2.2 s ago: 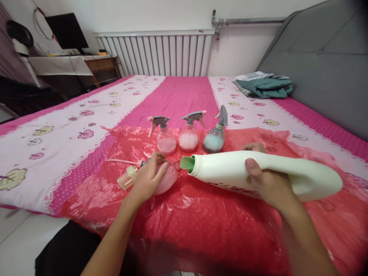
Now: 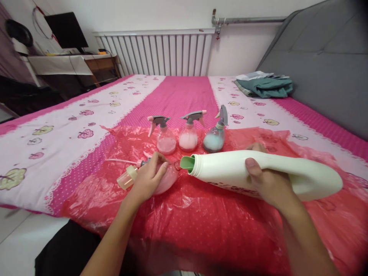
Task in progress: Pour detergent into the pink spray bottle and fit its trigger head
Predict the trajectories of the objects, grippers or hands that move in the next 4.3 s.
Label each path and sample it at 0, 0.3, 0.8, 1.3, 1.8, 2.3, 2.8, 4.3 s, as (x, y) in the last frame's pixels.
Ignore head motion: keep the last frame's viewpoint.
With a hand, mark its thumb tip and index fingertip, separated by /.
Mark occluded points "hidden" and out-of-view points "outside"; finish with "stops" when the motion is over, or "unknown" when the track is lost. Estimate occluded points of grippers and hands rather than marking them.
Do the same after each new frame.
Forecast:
right hand: (242, 157)/(245, 161) (241, 156)/(245, 160) (242, 156)/(241, 157) (242, 156)/(241, 158) (241, 156)/(245, 162) (243, 161)/(237, 162) (239, 164)/(237, 160) (236, 164)/(237, 157)

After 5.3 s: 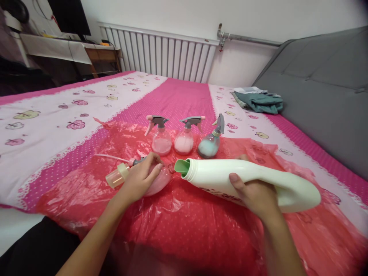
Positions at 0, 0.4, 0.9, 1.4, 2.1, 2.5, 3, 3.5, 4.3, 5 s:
left hand: (162, 164)/(159, 166) (162, 164)/(159, 166) (162, 163)/(159, 165) (162, 164)/(159, 165) (162, 164)/(156, 167) (162, 164)/(157, 167) (162, 163)/(159, 161) (162, 163)/(158, 167) (162, 164)/(157, 167) (162, 163)/(161, 156)
right hand: (229, 170)/(234, 170) (228, 170)/(230, 167) (228, 169)/(229, 162) (232, 171)/(232, 170) (232, 170)/(232, 164) (231, 172)/(232, 164) (232, 170)/(232, 163) (229, 170)/(231, 156) (228, 169)/(238, 146) (230, 168)/(237, 164)

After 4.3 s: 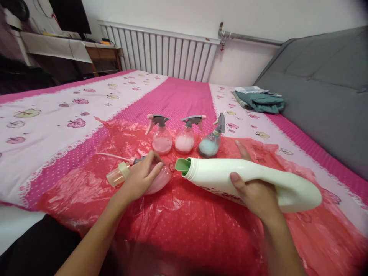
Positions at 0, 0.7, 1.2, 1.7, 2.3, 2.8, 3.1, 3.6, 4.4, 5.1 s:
left hand: (162, 162)/(158, 166) (162, 162)/(161, 155) (163, 162)/(159, 161) (163, 162)/(159, 164) (162, 163)/(159, 163) (162, 163)/(159, 163) (162, 162)/(158, 165) (162, 162)/(158, 162) (162, 162)/(160, 166) (162, 165)/(160, 167)
right hand: (229, 168)/(239, 146) (231, 167)/(238, 163) stops

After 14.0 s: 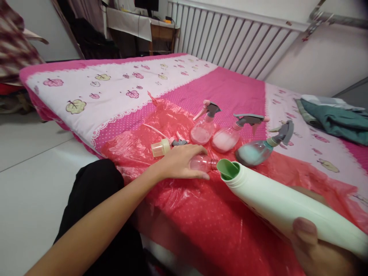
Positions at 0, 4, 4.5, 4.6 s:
white detergent bottle with green spout: (296, 213) hidden hidden (330, 203)
pink spray bottle without trigger head: (200, 164) (206, 168) stops
left hand: (212, 179)/(207, 158) (218, 166)/(212, 151) (218, 170)/(215, 153) (219, 171)/(216, 154)

